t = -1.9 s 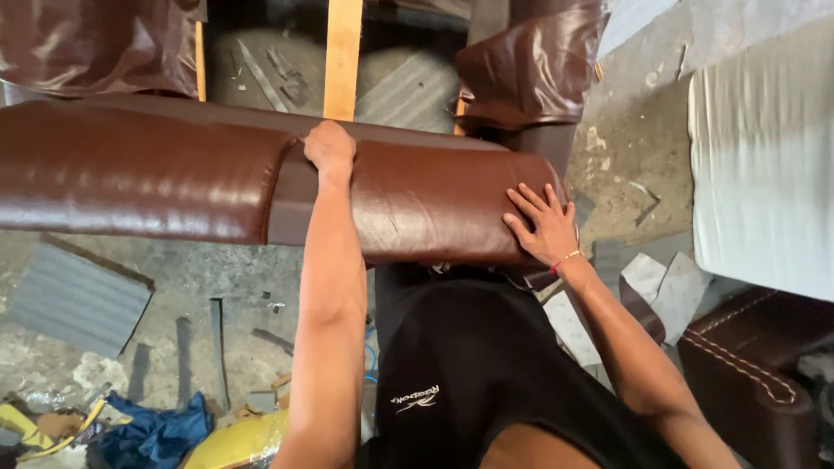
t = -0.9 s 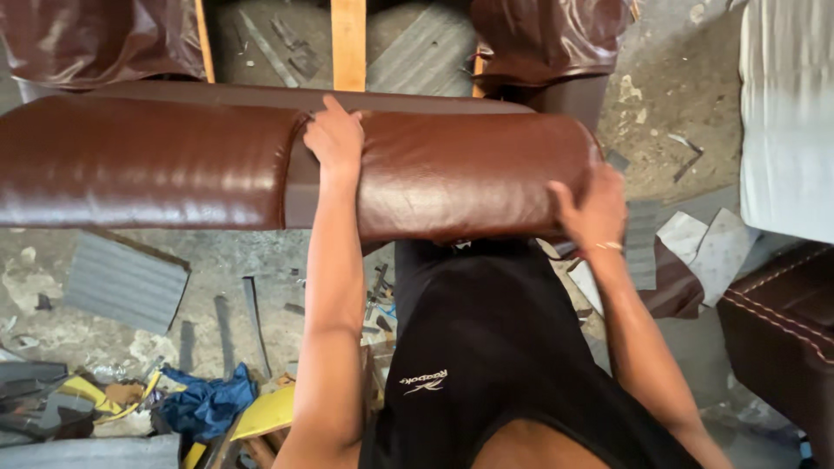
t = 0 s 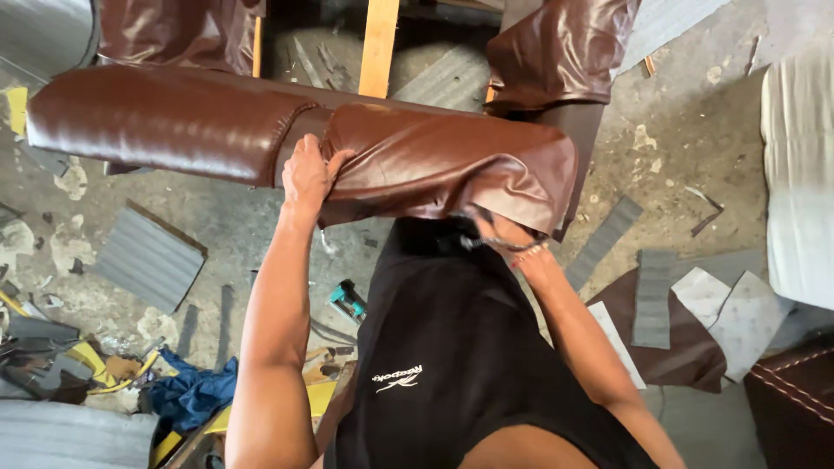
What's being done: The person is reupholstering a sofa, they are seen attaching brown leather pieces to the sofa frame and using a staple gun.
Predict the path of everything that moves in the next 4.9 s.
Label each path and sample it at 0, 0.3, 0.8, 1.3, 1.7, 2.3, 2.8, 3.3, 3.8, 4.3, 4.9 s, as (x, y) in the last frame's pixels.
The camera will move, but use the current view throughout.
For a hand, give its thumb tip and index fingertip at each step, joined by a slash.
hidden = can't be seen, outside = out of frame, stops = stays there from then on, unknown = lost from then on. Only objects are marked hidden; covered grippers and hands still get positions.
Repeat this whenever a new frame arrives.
brown leather cover piece: (450, 165) (446, 167) (442, 166) (446, 181) (449, 182) (437, 169) (435, 185) (436, 187) (440, 189) (438, 192) (422, 189)
left hand: (351, 154)/(318, 148) (335, 146)/(314, 146) (363, 202)/(388, 172) (418, 225)/(441, 199) (411, 229)/(442, 209) (419, 232)/(414, 217) (450, 244)/(450, 243) (448, 236)/(450, 265) (443, 232)/(434, 267) (441, 239)/(448, 253) (447, 230)/(456, 234)
right hand: (502, 222)/(492, 209) (477, 225)/(475, 211) (476, 225)/(476, 211) (483, 222)/(483, 208) (514, 255)/(507, 245) (506, 244)/(496, 264) (526, 259)/(526, 256) (504, 236)/(501, 228) (526, 231)/(516, 224) (557, 246)/(539, 241) (402, 221)/(368, 198)

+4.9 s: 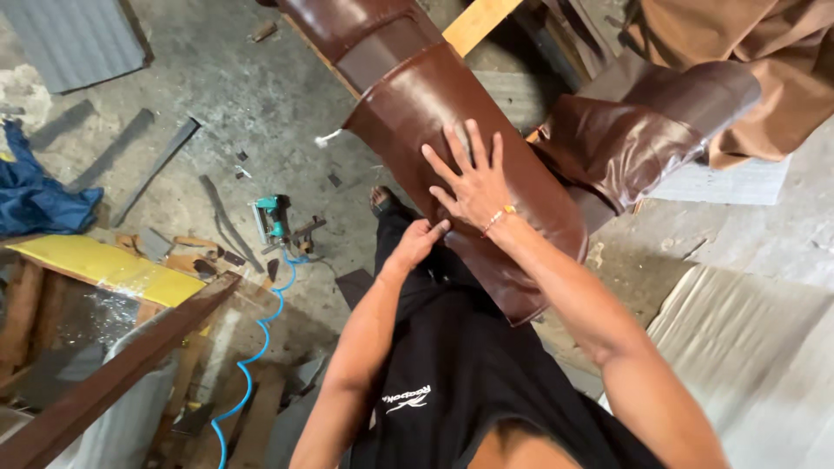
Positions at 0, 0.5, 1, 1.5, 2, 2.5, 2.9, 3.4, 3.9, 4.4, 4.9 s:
brown leather cover piece: (467, 176) (455, 172) (470, 161) (467, 175) (471, 165) (463, 159) (466, 165) (462, 161) (457, 163) (481, 163) (477, 163)
left hand: (449, 225)/(452, 233) (359, 127)/(381, 125) (394, 108)/(413, 112) (409, 181)/(424, 179) (411, 152)/(429, 159) (431, 157)/(445, 173) (437, 161)/(449, 179) (445, 159)/(455, 178) (426, 159)/(435, 176) (421, 143)/(424, 160) (419, 141)/(424, 157)
right hand: (439, 192)/(431, 149) (435, 186)/(421, 148) (434, 182)/(416, 150) (436, 185)/(420, 155) (441, 179)/(425, 150) (475, 105)/(484, 89) (475, 73)/(477, 70) (504, 123)/(506, 122) (536, 194)/(543, 193) (577, 250)/(580, 248) (535, 285)/(545, 278)

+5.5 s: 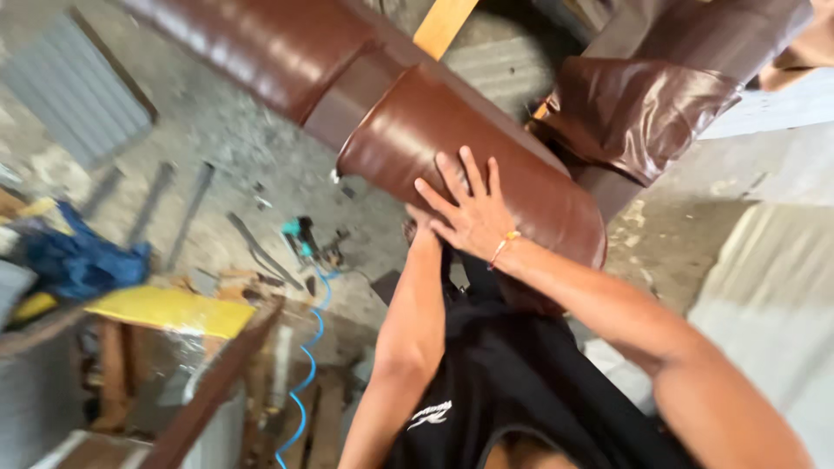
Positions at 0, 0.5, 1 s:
brown leather cover piece: (472, 180) (457, 189) (462, 184)
left hand: (420, 175)/(438, 178) (431, 229)/(447, 217) (451, 216)/(461, 207)
right hand: (430, 229)/(414, 186) (431, 233)/(415, 194) (456, 209)/(449, 174)

